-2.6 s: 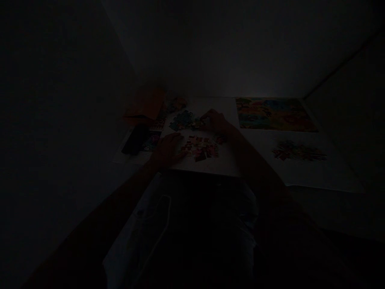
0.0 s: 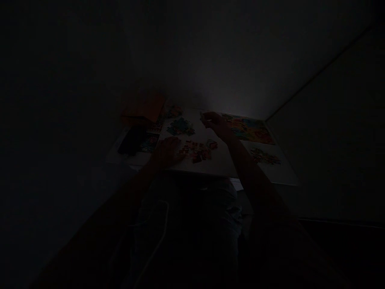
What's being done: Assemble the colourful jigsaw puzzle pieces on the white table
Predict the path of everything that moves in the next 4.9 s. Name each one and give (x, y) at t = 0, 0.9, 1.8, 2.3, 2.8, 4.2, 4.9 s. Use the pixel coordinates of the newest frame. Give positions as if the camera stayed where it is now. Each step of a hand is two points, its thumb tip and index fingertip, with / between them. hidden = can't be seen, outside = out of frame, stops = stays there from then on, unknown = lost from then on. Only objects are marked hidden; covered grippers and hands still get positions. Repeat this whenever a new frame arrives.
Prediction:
orange patterned jigsaw piece: hidden hidden (203, 115) (240, 131) hidden hidden hidden
pale green jigsaw piece: hidden hidden hidden hidden hidden (194, 116) (213, 132)

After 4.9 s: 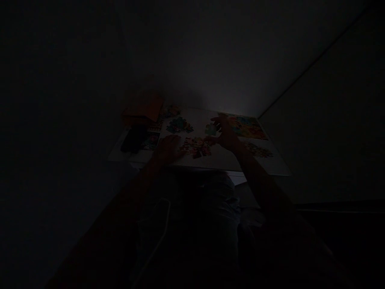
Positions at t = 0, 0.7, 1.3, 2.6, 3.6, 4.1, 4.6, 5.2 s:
pale green jigsaw piece: (211, 129) (210, 136) (210, 141) stops
dark yellow-green edge jigsaw piece: hidden (191, 128) (195, 114) (189, 124) (265, 149) hidden hidden hidden
right hand: (201, 140)/(209, 120) (188, 133)/(190, 126) (191, 125)/(196, 106) (184, 128)/(185, 120) (265, 142)/(270, 150) (241, 152)/(247, 146) unknown

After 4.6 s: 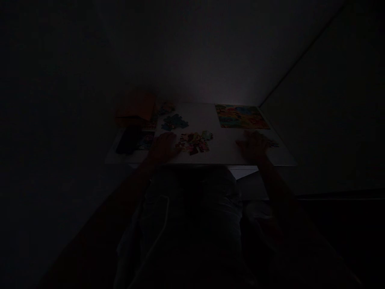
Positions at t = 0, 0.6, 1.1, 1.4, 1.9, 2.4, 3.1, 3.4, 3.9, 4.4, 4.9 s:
dark red patterned jigsaw piece: hidden (186, 126) (193, 113) (197, 108) (194, 138) (194, 138) (194, 138) hidden hidden hidden hidden
red and white jigsaw piece: hidden hidden hidden hidden hidden (173, 111) (195, 117) (192, 133) stops
grey-green jigsaw piece with dark tabs: hidden hidden hidden hidden hidden hidden hidden hidden (179, 117) (187, 116) (192, 120)
left hand: (178, 147)/(176, 137) (177, 144)/(173, 131) (177, 128)/(178, 120) (175, 124)/(176, 124) (170, 122)/(172, 117) (173, 107)/(174, 107) (177, 119)/(174, 115) (177, 126)/(174, 120) (180, 118)/(178, 116) (183, 113)/(182, 119) (177, 108)/(174, 109)

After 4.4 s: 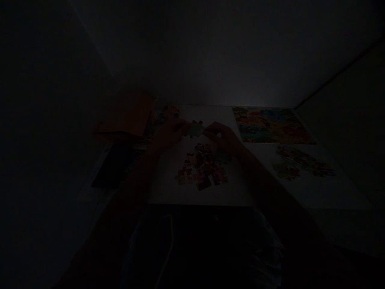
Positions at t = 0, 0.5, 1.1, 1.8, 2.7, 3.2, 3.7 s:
grey-green jigsaw piece with dark tabs: (196, 128) (203, 134) (193, 151) (193, 151) hidden hidden hidden
light teal jigsaw piece: hidden (183, 122) (199, 130) (198, 149) stops
red and cream jigsaw piece: hidden hidden hidden (177, 137) (251, 107) (303, 160) hidden
left hand: (190, 124)/(189, 131) (182, 115)/(178, 116) (182, 119)/(182, 119) (180, 147)/(177, 130) (187, 135)/(183, 122) (192, 134)/(189, 128) (187, 123)/(185, 123)
right hand: (201, 132)/(204, 135) (209, 131)/(213, 135) (203, 133)/(208, 136) (205, 133)/(211, 135) (249, 116)/(252, 123) (309, 155)/(321, 165) (231, 125)/(235, 126)

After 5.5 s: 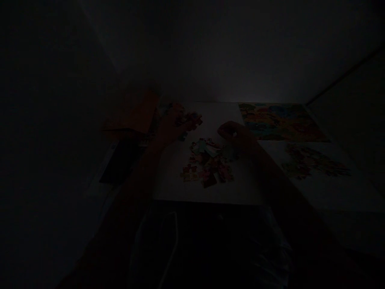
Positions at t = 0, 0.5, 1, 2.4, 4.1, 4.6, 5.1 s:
crimson jigsaw piece: hidden (214, 120) (225, 112) (224, 113) hidden (331, 163) hidden
dark teal jigsaw piece: (182, 136) (182, 136) (182, 136) (182, 136) (197, 140) (197, 138) hidden
right hand: (215, 131)/(218, 133) (217, 123)/(222, 129) (232, 114)/(231, 122) (229, 114)/(234, 124) unknown

